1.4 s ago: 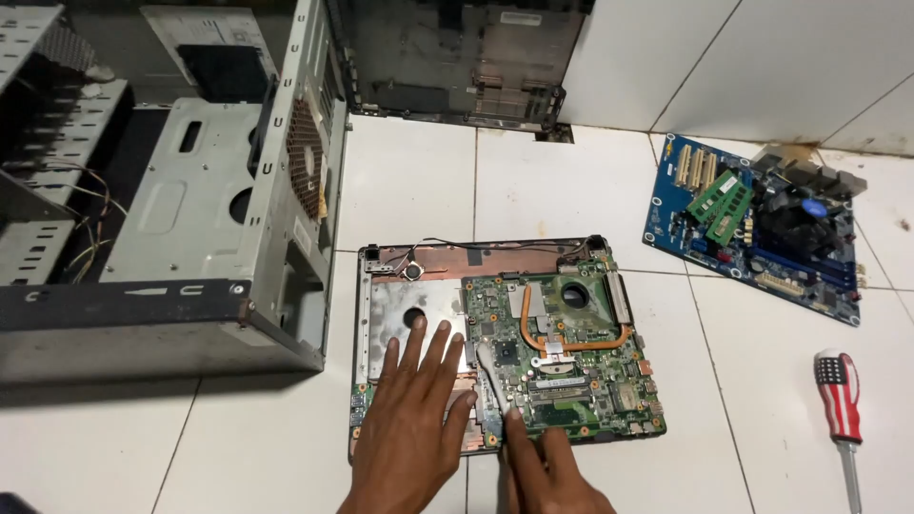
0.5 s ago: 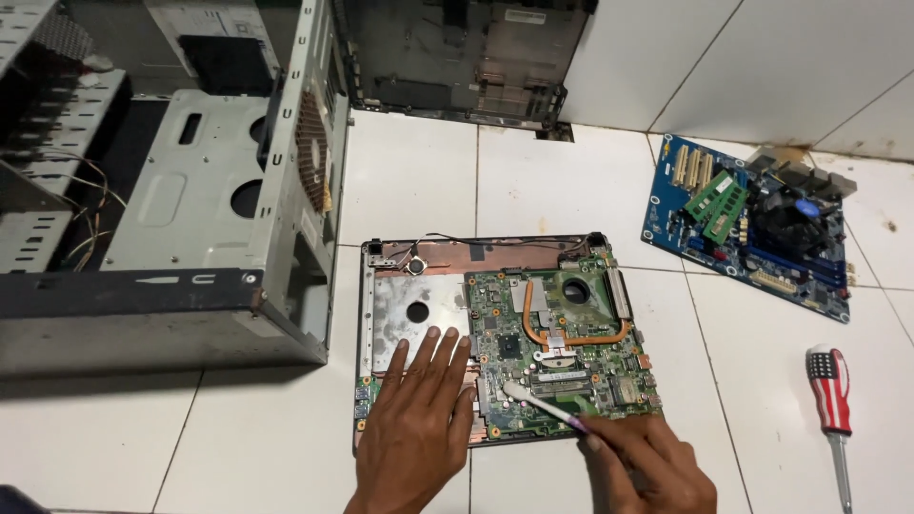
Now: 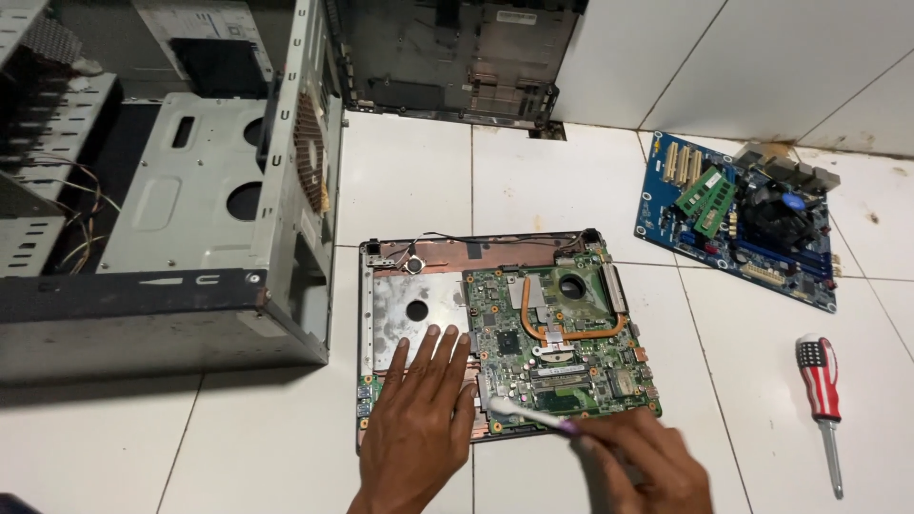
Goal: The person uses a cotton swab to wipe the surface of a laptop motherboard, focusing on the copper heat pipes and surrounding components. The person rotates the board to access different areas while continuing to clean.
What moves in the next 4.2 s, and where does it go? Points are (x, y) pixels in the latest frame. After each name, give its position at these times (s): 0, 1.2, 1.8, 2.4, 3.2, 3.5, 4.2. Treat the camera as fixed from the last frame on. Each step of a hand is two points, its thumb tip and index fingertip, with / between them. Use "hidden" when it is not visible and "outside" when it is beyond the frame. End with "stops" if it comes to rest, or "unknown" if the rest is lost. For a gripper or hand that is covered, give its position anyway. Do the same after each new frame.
white and purple toothbrush: (557, 423) (582, 435) (704, 431) (609, 450) (619, 465) (686, 415) (646, 355)
right hand: (589, 437)/(575, 422) (608, 450)/(597, 434) (722, 447)/(709, 435) (607, 501)/(619, 462) outside/(630, 492) (730, 456)/(704, 410) (663, 354)/(676, 352)

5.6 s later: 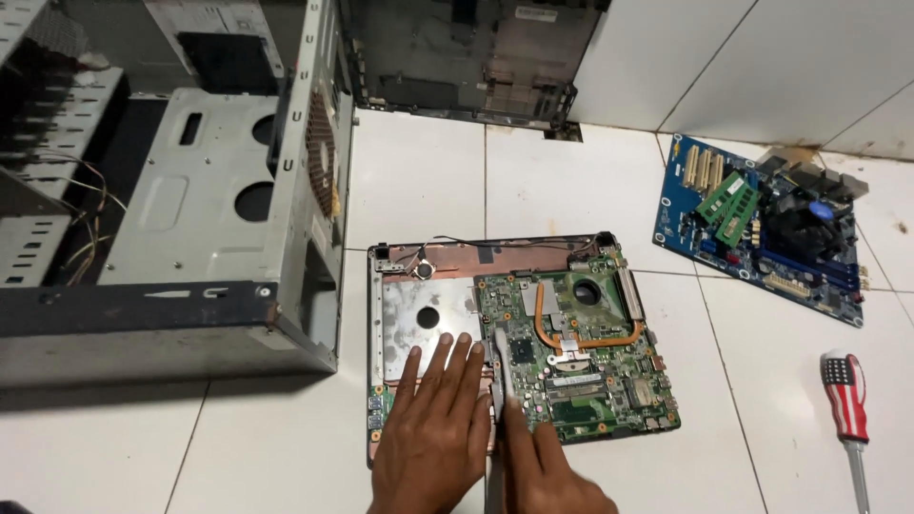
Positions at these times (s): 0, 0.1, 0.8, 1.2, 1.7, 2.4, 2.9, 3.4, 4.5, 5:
white and purple toothbrush: (510, 393) (516, 404) (535, 317) (533, 309) (545, 302) (581, 381) (635, 399) (621, 412) (655, 429) (614, 434)
right hand: (511, 455)/(512, 400) (514, 456)/(518, 401) (537, 355)/(533, 316) (538, 336)/(539, 306) (540, 325)/(547, 302) (597, 435)/(587, 385) (713, 451)/(668, 401) (653, 423)/(650, 404) (667, 448)/(664, 428) (637, 441)/(632, 429)

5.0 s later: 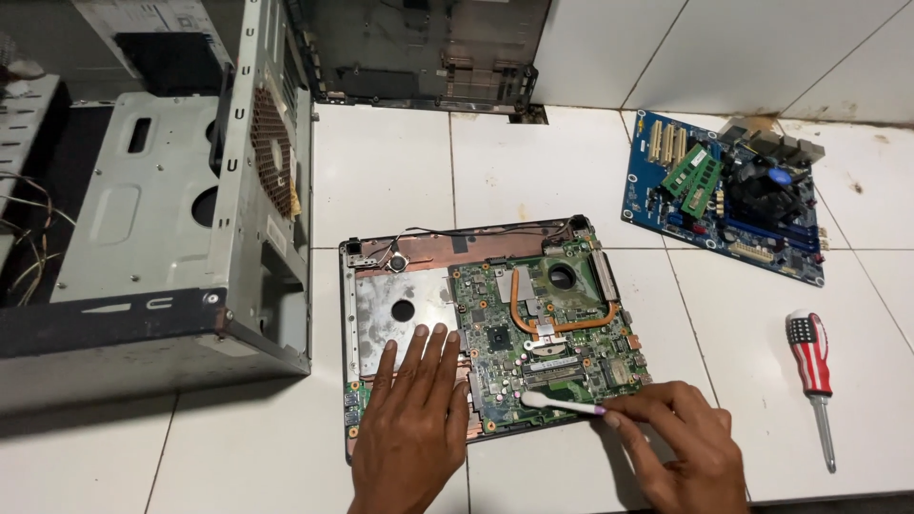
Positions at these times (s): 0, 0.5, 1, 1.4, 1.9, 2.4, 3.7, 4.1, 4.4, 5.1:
white and purple toothbrush: (591, 410) (568, 391) (583, 402) (600, 442) (603, 433) (663, 434) (662, 366) (642, 353) (648, 356) (685, 333)
right hand: (613, 415)/(608, 403) (587, 394)/(583, 384) (602, 408)/(594, 398) (623, 449)/(619, 434) (610, 438)/(609, 432) (673, 446)/(673, 427) (689, 372)/(683, 358) (663, 366)/(656, 351) (665, 376)/(660, 357) (708, 342)/(702, 327)

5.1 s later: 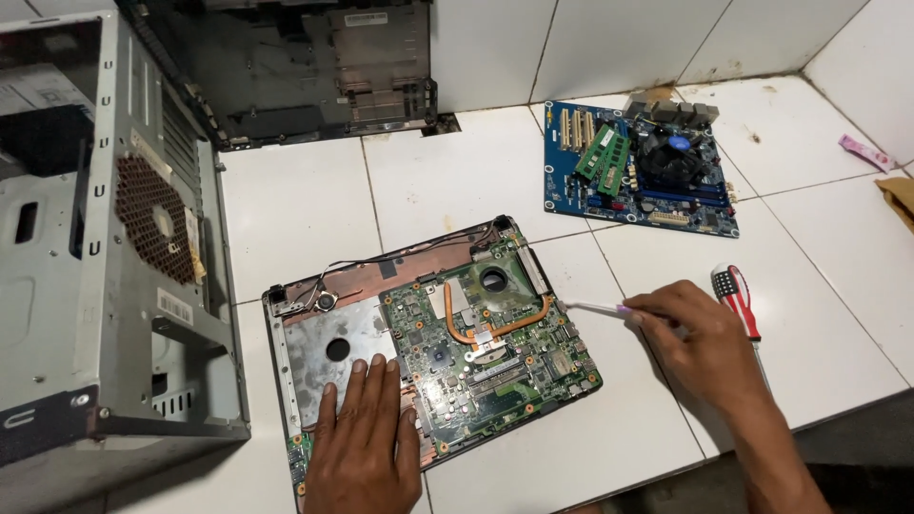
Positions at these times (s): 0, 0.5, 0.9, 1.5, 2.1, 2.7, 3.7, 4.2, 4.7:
white and purple toothbrush: (618, 311) (609, 300) (590, 272) (579, 311) (571, 300) (577, 343) (548, 238) (435, 333) (407, 349)
right hand: (640, 317)/(632, 303) (627, 304)/(620, 291) (609, 281)/(600, 265) (596, 335)/(593, 314) (582, 322)/(579, 302) (590, 366)/(587, 344) (568, 245)/(558, 235) (464, 386)/(441, 337) (428, 396)/(415, 358)

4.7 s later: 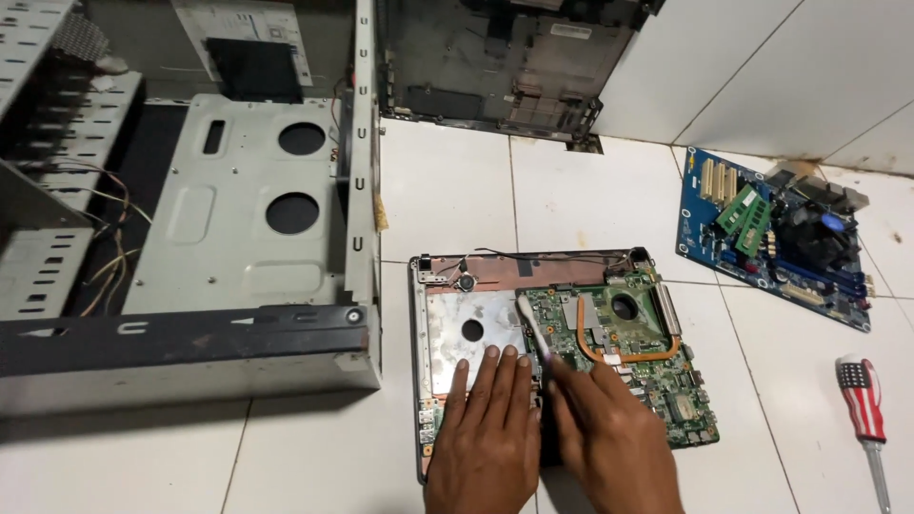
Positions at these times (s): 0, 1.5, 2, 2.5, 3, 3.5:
white and purple toothbrush: (544, 350) (576, 444) (586, 475) (596, 507) (652, 454) (707, 461)
left hand: (540, 407)/(528, 359) (544, 404)/(530, 357) (543, 401)/(532, 354) (542, 405)/(533, 358) (543, 404)/(533, 360) (561, 418)/(537, 359)
right hand: (557, 401)/(550, 360) (593, 495)/(583, 454) unknown

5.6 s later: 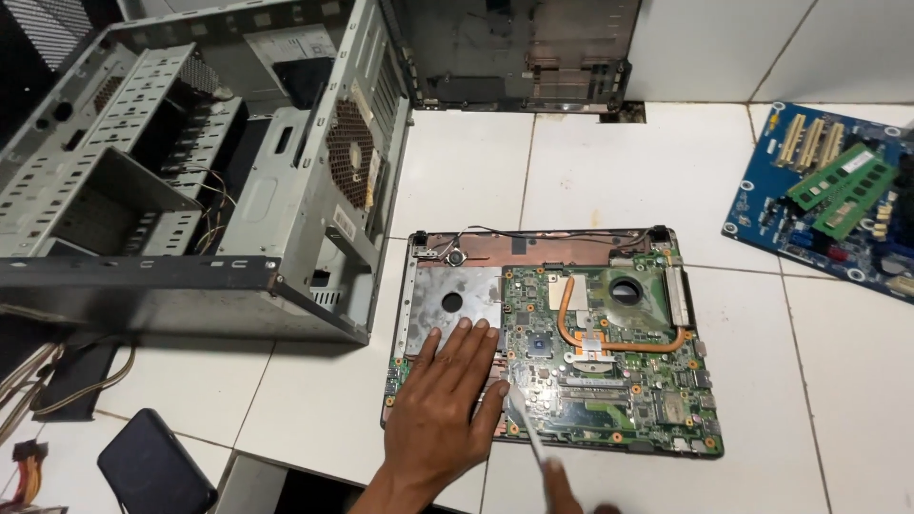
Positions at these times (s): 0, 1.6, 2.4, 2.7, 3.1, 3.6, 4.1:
white and purple toothbrush: hidden hidden (530, 373) (555, 319) (585, 415) (717, 401) (735, 413)

